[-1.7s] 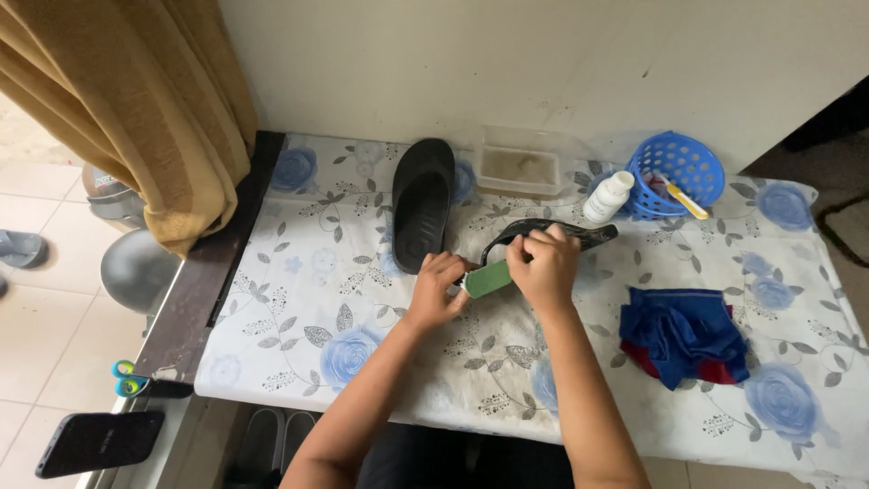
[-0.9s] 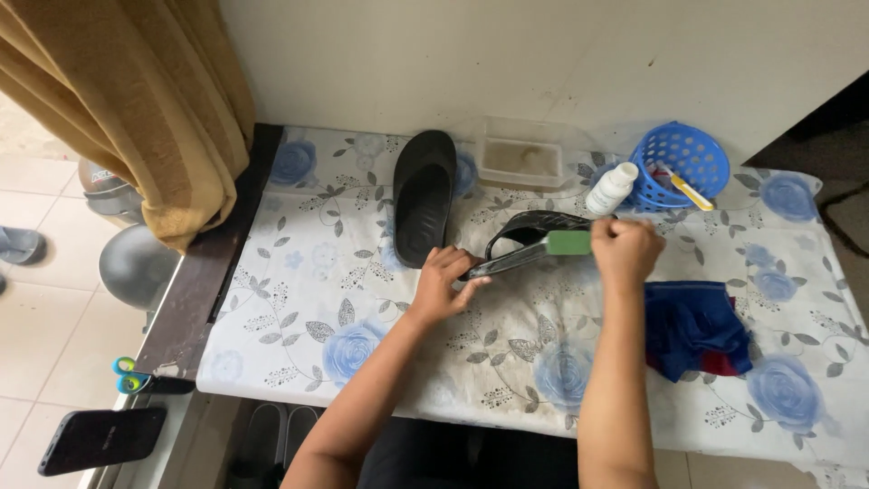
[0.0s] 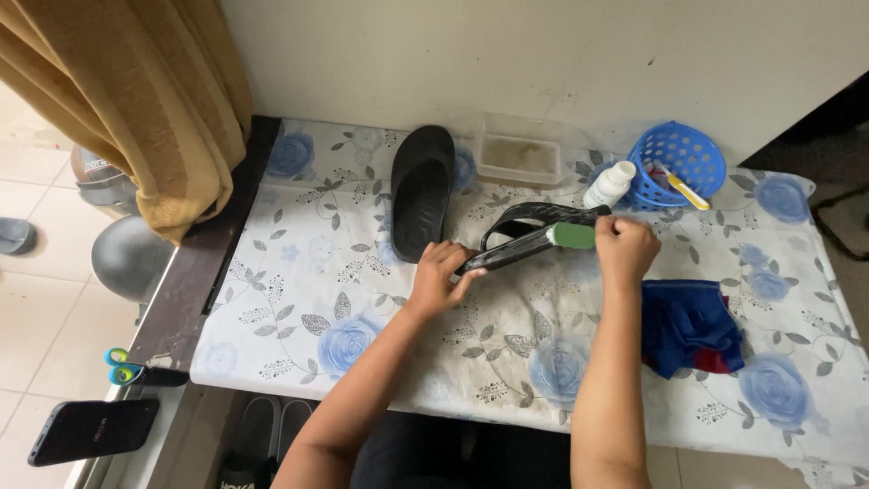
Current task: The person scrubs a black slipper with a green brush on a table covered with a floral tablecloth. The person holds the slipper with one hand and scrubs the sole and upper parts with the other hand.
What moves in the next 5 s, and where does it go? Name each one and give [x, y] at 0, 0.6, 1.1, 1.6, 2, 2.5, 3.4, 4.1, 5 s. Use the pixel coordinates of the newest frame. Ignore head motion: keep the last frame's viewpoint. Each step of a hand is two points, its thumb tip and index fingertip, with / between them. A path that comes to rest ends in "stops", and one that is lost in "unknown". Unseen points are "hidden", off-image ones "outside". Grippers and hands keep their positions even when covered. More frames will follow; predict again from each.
green scrub brush: [574, 236] [534, 246] [529, 248] [511, 255] [548, 239] [560, 241] [573, 235] [498, 263] [566, 236]
right hand: [614, 220]/[611, 244] [572, 218]/[572, 242] [569, 217]/[567, 243] [547, 222]/[548, 245] [587, 216]/[585, 239] [601, 220]/[598, 243] [611, 220]/[606, 240] [530, 225]/[532, 253] [608, 218]/[601, 241]

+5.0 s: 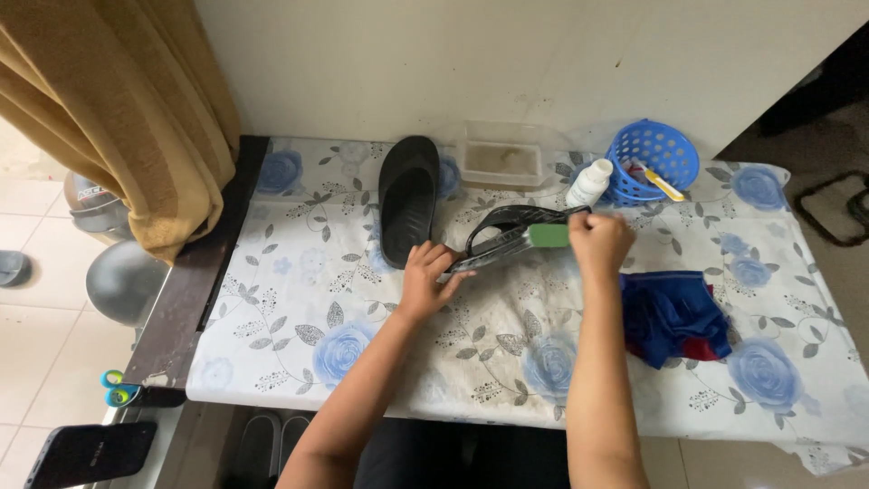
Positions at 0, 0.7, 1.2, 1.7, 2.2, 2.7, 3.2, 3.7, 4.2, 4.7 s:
green scrub brush: [550, 235] [497, 255] [491, 258] [505, 248] [518, 242] [531, 237] [541, 234] [539, 236] [546, 234] [552, 233]
right hand: [588, 215]/[583, 238] [526, 223]/[529, 247] [522, 226]/[526, 249] [537, 221]/[538, 244] [550, 218]/[549, 239] [566, 219]/[563, 240] [578, 215]/[576, 234] [577, 218]/[574, 236] [585, 215]/[581, 233] [593, 218]/[590, 234]

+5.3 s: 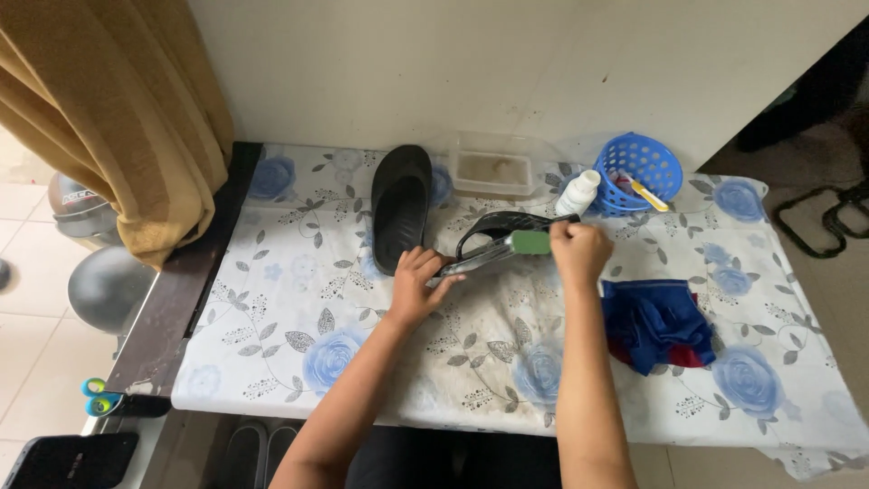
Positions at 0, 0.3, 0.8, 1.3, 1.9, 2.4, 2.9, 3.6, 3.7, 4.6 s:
green scrub brush: [532, 242] [516, 249] [510, 253] [508, 254] [522, 247] [489, 261] [460, 278] [545, 240] [556, 238] [485, 265]
right hand: [566, 226]/[562, 245] [548, 226]/[547, 248] [540, 225]/[540, 249] [539, 225]/[539, 249] [553, 226]/[553, 246] [521, 231]/[522, 254] [492, 243]/[495, 262] [576, 225]/[574, 244] [590, 228]/[585, 245] [518, 232]/[518, 254]

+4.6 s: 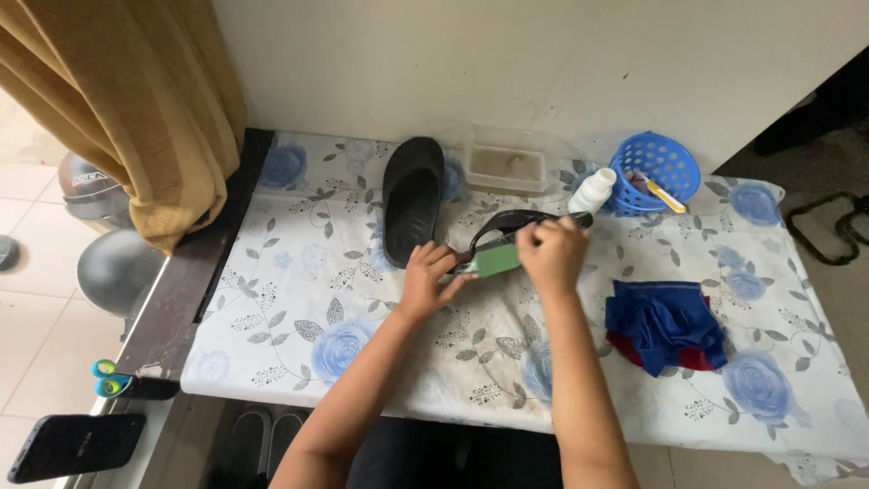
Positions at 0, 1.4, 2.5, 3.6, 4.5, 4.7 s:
green scrub brush: [498, 259] [514, 250] [515, 250] [513, 252] [556, 239] [506, 256]
right hand: [533, 228]/[532, 250] [551, 226]/[548, 247] [549, 224]/[546, 245] [550, 219]/[549, 244] [596, 222]/[589, 245] [542, 222]/[540, 247]

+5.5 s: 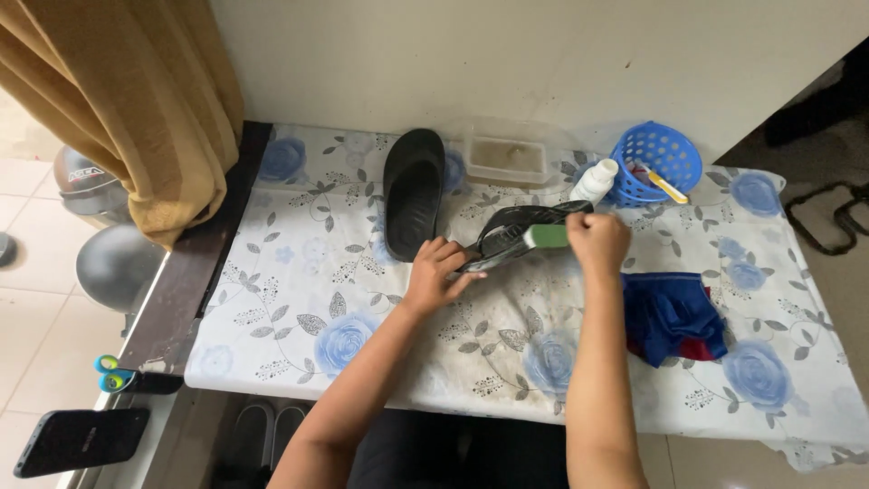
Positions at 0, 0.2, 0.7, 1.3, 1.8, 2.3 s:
right hand: [581, 216]/[581, 236] [567, 216]/[567, 237] [566, 221]/[567, 242] [564, 219]/[563, 240] [596, 218]/[586, 236] [592, 218]/[587, 238]

